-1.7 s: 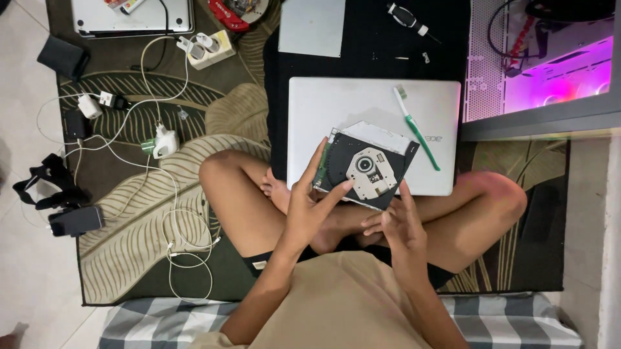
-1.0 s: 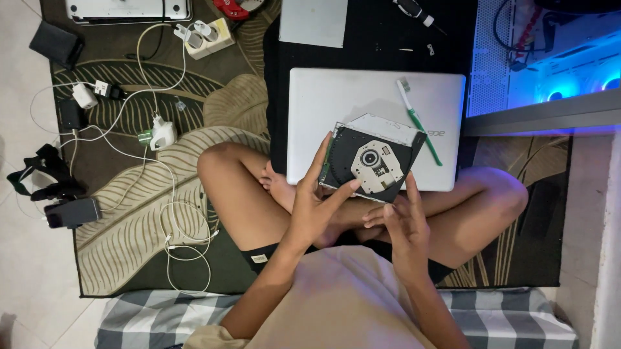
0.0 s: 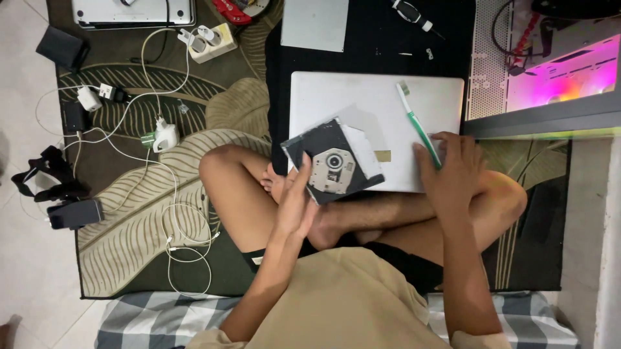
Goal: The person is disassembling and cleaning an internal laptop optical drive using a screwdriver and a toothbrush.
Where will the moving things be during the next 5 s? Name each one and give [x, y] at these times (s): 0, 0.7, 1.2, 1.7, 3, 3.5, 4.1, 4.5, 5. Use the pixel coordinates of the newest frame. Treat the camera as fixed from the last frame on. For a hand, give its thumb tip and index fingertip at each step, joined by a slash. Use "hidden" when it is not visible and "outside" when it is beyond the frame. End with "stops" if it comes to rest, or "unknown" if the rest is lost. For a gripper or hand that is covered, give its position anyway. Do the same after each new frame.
black and silver laptop optical drive: [333, 162] [355, 178] [365, 187] [355, 187] [341, 171] [338, 179] [320, 183] [315, 166] [327, 136]
green and white toothbrush: [418, 126] [427, 172] [461, 179] [426, 187] [343, 195] [361, 196] [405, 175] [385, 201] [377, 193]
left hand: [307, 156]/[317, 148] [348, 182]/[346, 161] [340, 174]/[358, 177] [364, 240]/[359, 167] [291, 157]/[326, 151] [320, 200]/[334, 138] [292, 161]/[291, 162] [298, 137]/[277, 147] [295, 142]/[322, 128]
right hand: [413, 144]/[433, 140] [430, 183]/[421, 174] [392, 184]/[428, 198] [385, 198]/[407, 209] [355, 216]/[348, 197] [372, 212]/[360, 192] [410, 187]/[400, 168] [396, 206]/[383, 194] [406, 207]/[398, 182]

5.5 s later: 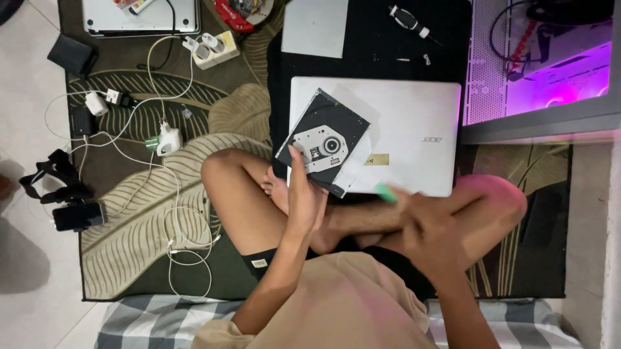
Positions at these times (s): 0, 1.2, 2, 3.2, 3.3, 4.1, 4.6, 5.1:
black and silver laptop optical drive: [325, 142] [339, 154] [337, 150] [336, 151] [333, 153] [318, 165] [343, 163] [335, 165]
green and white toothbrush: [386, 193] [393, 179] [359, 197] [350, 200] [361, 188] [381, 145] [387, 148] [387, 148]
black and white screwdriver: [409, 21] [409, 21] [409, 21] [409, 21] [409, 21] [409, 21] [417, 19] [440, 24]
left hand: [291, 143]/[313, 130] [290, 158]/[327, 146] [288, 160]/[318, 143] [290, 164]/[323, 145] [282, 161]/[314, 142] [312, 173]/[300, 152] [336, 169]/[331, 145] [317, 161]/[321, 149]
right hand: [412, 213]/[410, 187] [401, 197]/[395, 178] [373, 211]/[371, 195] [366, 215]/[352, 194] [377, 208]/[369, 192] [390, 146]/[399, 138] [425, 31]/[430, 13] [441, 47]/[447, 30]

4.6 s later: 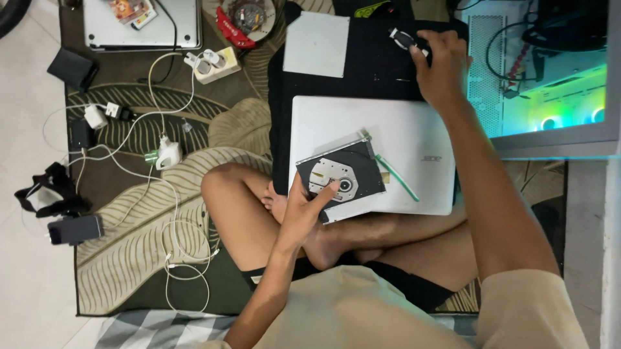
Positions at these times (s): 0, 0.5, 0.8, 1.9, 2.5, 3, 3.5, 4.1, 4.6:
black and silver laptop optical drive: [341, 180] [333, 182] [332, 181] [323, 173] [327, 175] stops
black and white screwdriver: [409, 43] [433, 53] [448, 165] [355, 219] [329, 240] [277, 226] [288, 230] [314, 236] [364, 217]
silver screwdriver bit: [403, 80] [403, 80] [403, 80] [403, 80] [403, 80] [403, 80] [401, 74] [399, 66] [408, 196]
left hand: [335, 187]/[329, 164] [315, 180]/[318, 167] [323, 184]/[322, 167] [307, 188]/[285, 160] [303, 231]/[331, 232] [280, 234]/[287, 221] [299, 235]/[305, 240] [323, 231]/[335, 230] [369, 212]/[381, 197]
right hand: [416, 52]/[420, 35] [433, 69]/[438, 54] [439, 191]/[443, 167] [384, 237]/[375, 234] [373, 232]/[364, 225] [383, 112]/[383, 109] [393, 69]/[390, 56] [398, 70]/[400, 62] [420, 195]/[419, 193]

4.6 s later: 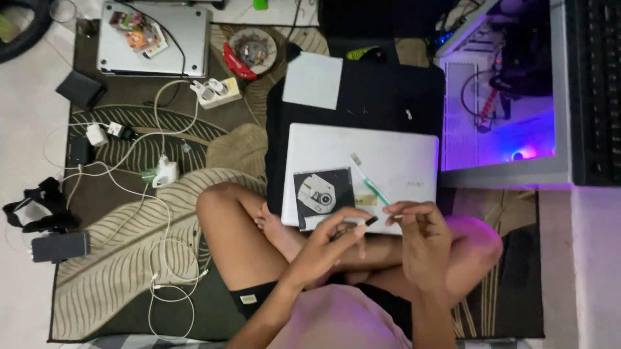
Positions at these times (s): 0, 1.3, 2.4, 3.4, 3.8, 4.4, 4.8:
black and white screwdriver: [357, 229] [336, 212] [348, 180] [351, 181] [371, 191] [364, 193] [361, 194]
silver screwdriver bit: [396, 216] hidden [321, 192] [336, 187] [342, 184] [333, 196] [331, 194]
left hand: [361, 231]/[371, 218] [298, 209]/[300, 192] [328, 224]/[303, 172] [332, 217]/[303, 170] [330, 208]/[303, 171] [329, 202]/[310, 167] [328, 202]/[311, 168]
right hand: [407, 216]/[406, 215] [351, 221]/[349, 209] [326, 190]/[329, 187] [330, 189]/[331, 185] [351, 187]/[349, 179] [340, 194]/[343, 190] [337, 195]/[341, 191]

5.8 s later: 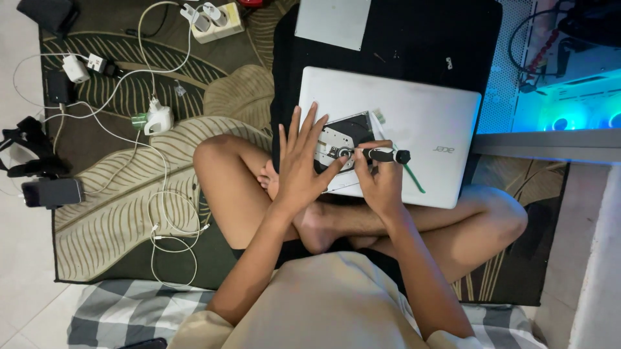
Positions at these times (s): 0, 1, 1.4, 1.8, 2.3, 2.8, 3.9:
black and white screwdriver: [385, 155] [384, 154] [398, 155] [389, 154] [384, 153] stops

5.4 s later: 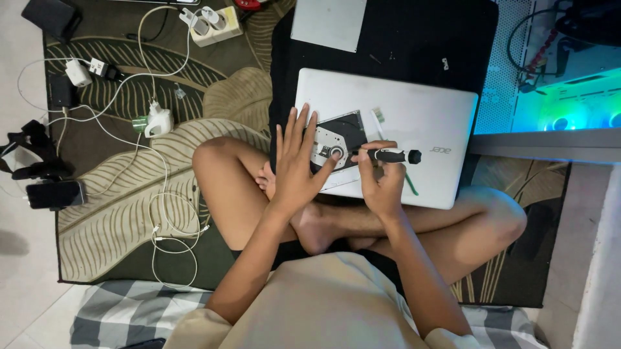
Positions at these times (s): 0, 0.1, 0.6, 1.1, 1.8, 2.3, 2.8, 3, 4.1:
black and white screwdriver: [395, 156] [390, 155] [381, 157] [384, 159] [385, 161] [384, 159] [384, 159] [383, 158] [480, 32]
left hand: [340, 154]/[316, 111] [347, 164]/[316, 112] [349, 167]/[316, 111] [349, 168]/[316, 111] [350, 166]/[317, 111] [349, 167]/[316, 110] [349, 166]/[316, 110] [349, 167]/[316, 110] [348, 161]/[322, 113]
right hand: [364, 151]/[362, 149] [361, 150]/[359, 150] [354, 151]/[353, 147] [357, 152]/[355, 151] [358, 151]/[355, 151] [357, 152]/[357, 149] [357, 150]/[357, 149] [355, 152]/[358, 152] [454, 42]/[466, 48]

